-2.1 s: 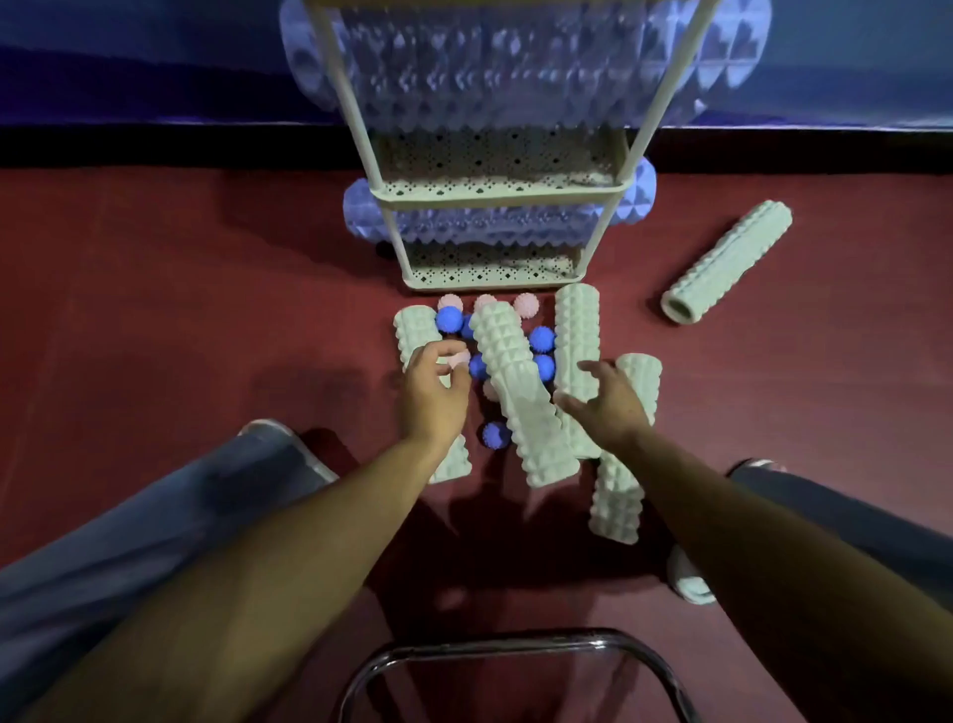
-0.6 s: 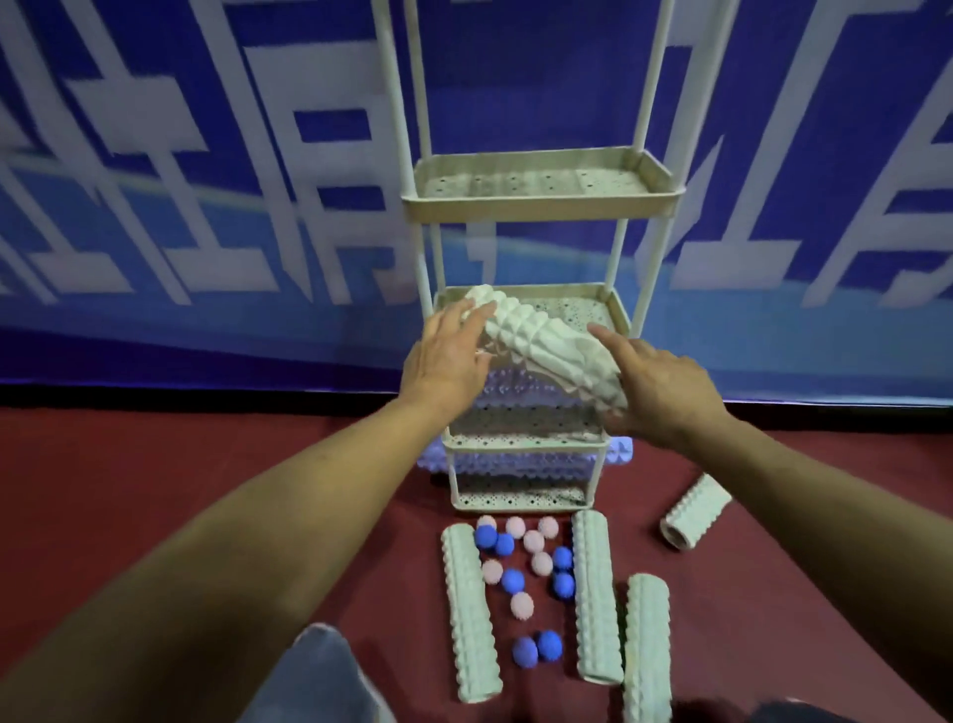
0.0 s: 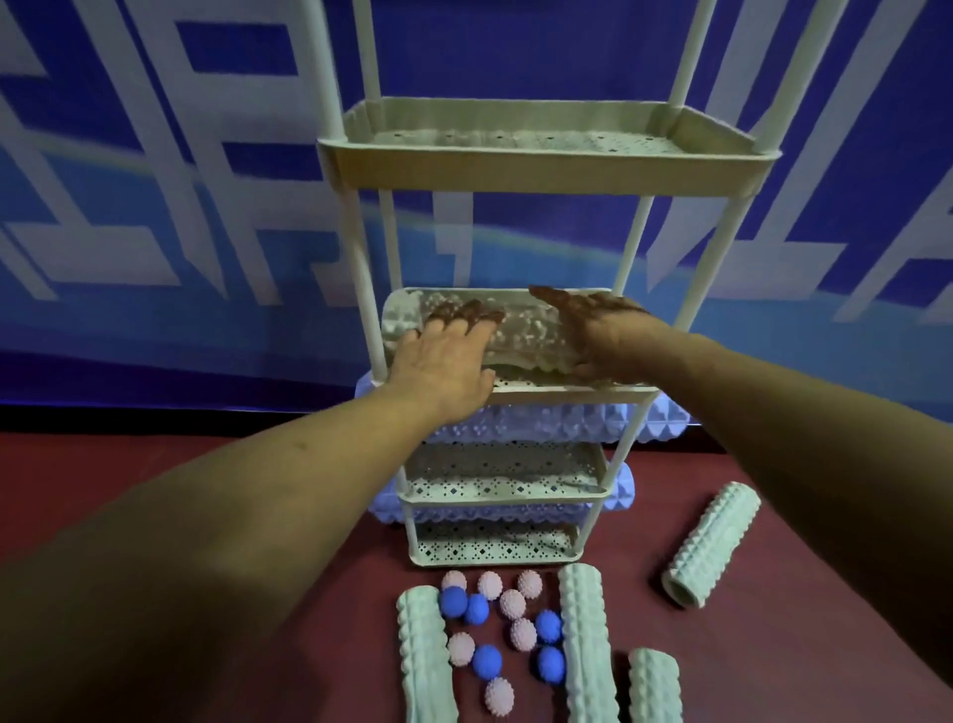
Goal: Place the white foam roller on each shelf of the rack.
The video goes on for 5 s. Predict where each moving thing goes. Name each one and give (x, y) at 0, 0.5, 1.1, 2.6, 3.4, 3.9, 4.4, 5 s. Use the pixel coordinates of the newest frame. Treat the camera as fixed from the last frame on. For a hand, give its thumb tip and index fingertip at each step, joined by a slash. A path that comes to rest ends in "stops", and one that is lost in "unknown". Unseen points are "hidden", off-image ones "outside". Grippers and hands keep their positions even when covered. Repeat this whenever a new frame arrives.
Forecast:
white foam roller: (503, 335) (504, 350) (516, 354) hidden (513, 352) stops
white foam roller: (655, 692) (655, 692) (655, 692) outside (581, 327) (546, 260) (496, 289) (506, 295)
left hand: (493, 364)/(488, 314) (480, 379)/(495, 309) (481, 400)/(490, 330) (600, 674)/(632, 631) (439, 432)/(449, 359) (473, 390)/(467, 325) (452, 403)/(461, 339) (464, 389)/(471, 322)
right hand: (556, 367)/(539, 283) (561, 371)/(548, 315) (570, 399)/(552, 321) outside/(686, 702) (539, 372)/(559, 284) (534, 301)/(528, 226) (517, 301)/(500, 260) (531, 349)/(543, 293)

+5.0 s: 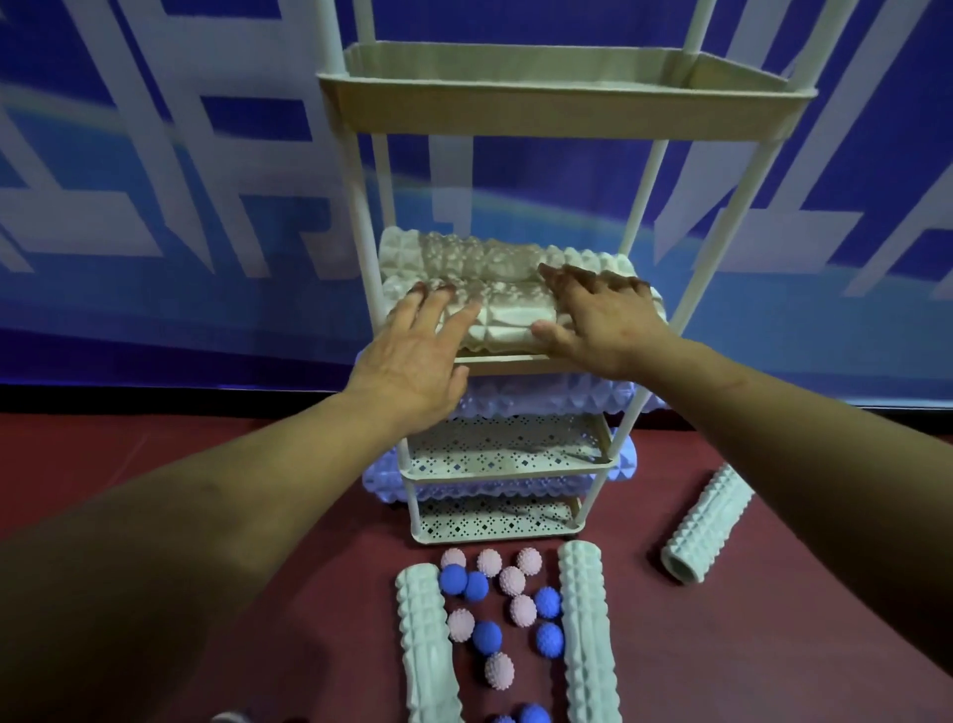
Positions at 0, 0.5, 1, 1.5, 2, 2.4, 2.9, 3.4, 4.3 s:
white foam roller: (427, 653) (427, 653) (427, 653) (398, 658) (471, 560) (547, 311) (668, 72) outside outside
left hand: (465, 361)/(472, 290) (437, 536)/(452, 502) (452, 703)/(427, 647) (412, 711)/(393, 624) (444, 641)/(478, 519) (475, 354)/(489, 225) (488, 98)/outside (438, 21)/outside (469, 133)/(463, 62)
right hand: (535, 320)/(548, 261) (540, 580)/(531, 537) (503, 709)/(495, 667) (481, 693)/(464, 644) (498, 612)/(476, 493) (578, 394)/(573, 191) (675, 161)/outside (591, 42)/outside (526, 48)/outside

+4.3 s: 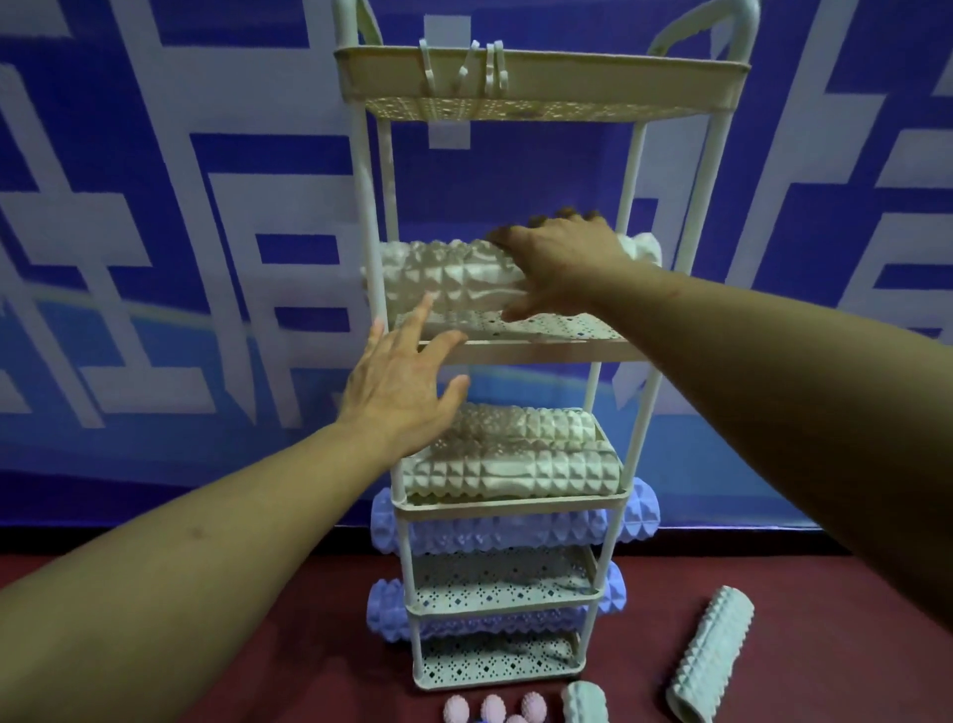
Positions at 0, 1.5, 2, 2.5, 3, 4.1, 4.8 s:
white foam roller: (585, 705) (585, 705) (585, 705) outside outside (580, 300) (505, 302)
left hand: (467, 371)/(463, 327) (470, 374)/(470, 321) (552, 674)/(561, 632) outside outside/(549, 714) (458, 338)/(473, 260) (438, 344)/(447, 274)
right hand: (500, 319)/(495, 236) (519, 277)/(530, 234) (619, 637)/(623, 606) outside outside (580, 347)/(561, 238) (524, 319)/(505, 257)

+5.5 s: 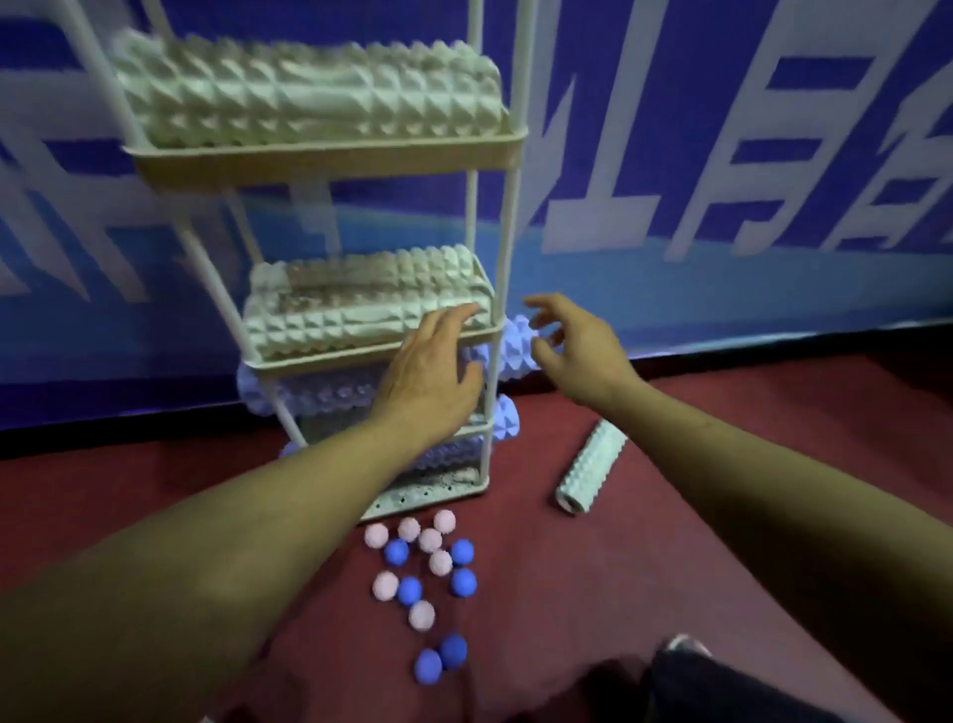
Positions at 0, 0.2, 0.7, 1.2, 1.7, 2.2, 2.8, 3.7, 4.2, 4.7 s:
white foam roller: (594, 464) (594, 464) (589, 455) (581, 459) (588, 496) (407, 422) (287, 48) outside outside outside
left hand: (474, 362)/(475, 305) (526, 429)/(530, 385) (520, 465)/(526, 439) (529, 480)/(531, 447) (520, 465)/(533, 418) (408, 310)/(238, 221) (219, 102)/outside (152, 92)/outside (220, 86)/outside (265, 23)/outside
right hand: (537, 344)/(528, 305) (588, 429)/(589, 399) (564, 461)/(597, 447) (561, 471)/(605, 461) (583, 552)/(627, 472) (481, 582)/(491, 372) (322, 160)/outside (288, 50)/outside (288, 44)/outside (349, 25)/outside

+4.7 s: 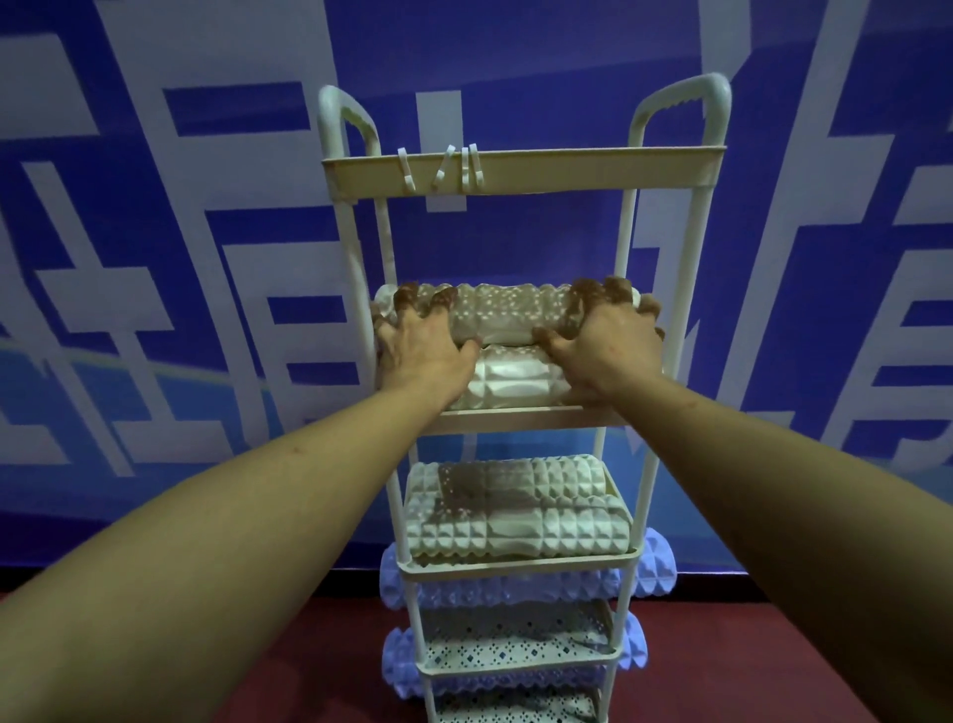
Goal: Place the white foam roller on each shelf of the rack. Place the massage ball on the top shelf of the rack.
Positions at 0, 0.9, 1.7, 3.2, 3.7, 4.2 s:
left hand: (481, 334)/(449, 294) (474, 407)/(457, 353) outside outside outside outside
right hand: (536, 329)/(575, 288) (538, 383)/(562, 337) outside outside outside outside

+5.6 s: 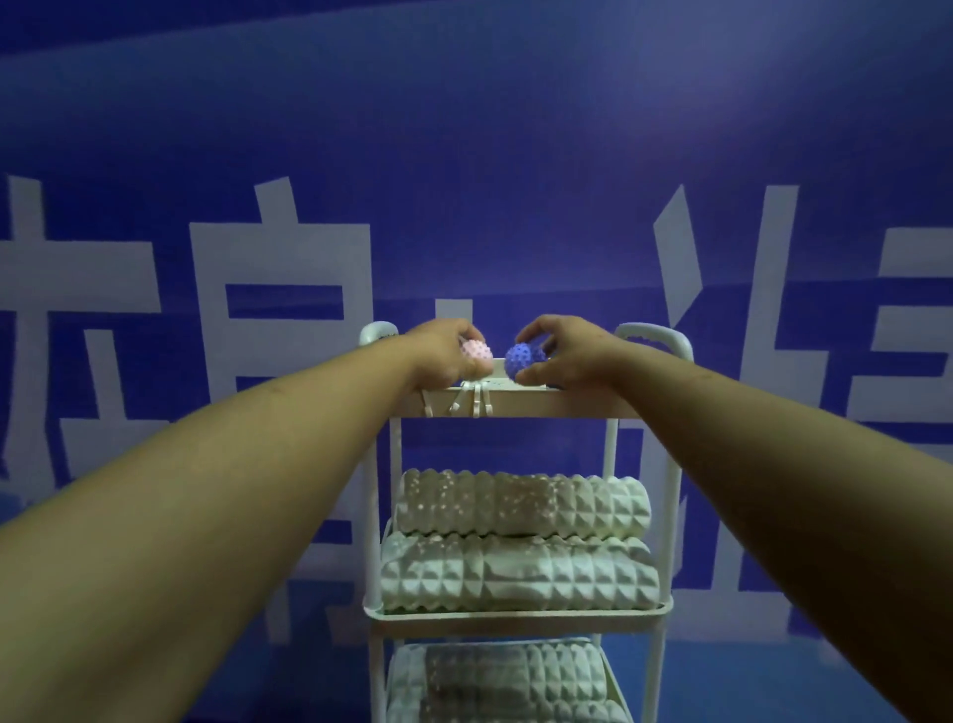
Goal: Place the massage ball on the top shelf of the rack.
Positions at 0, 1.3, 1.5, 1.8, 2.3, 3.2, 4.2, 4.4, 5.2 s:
pink spiky massage ball: (475, 355) hidden hidden hidden hidden hidden (481, 373) stops
blue spiky massage ball: (541, 352) hidden hidden hidden hidden hidden (554, 377) stops
blue spiky massage ball: outside outside outside outside outside outside (507, 283) (511, 339) hidden
pink spiky massage ball: outside outside outside outside outside outside (497, 330) (487, 375) hidden
blue spiky massage ball: outside outside outside outside outside outside (593, 288) (588, 327) (618, 396)
blue spiky massage ball: outside outside outside outside outside outside (607, 338) (607, 366) (637, 395)
left hand: (493, 370)/(484, 345) outside outside outside outside outside (514, 300)/(523, 253) (521, 355)/(525, 314) (499, 503)/(524, 477)
right hand: (517, 377)/(517, 340) outside outside outside outside outside (582, 303)/(583, 268) (574, 342)/(573, 310) (552, 521)/(537, 488)

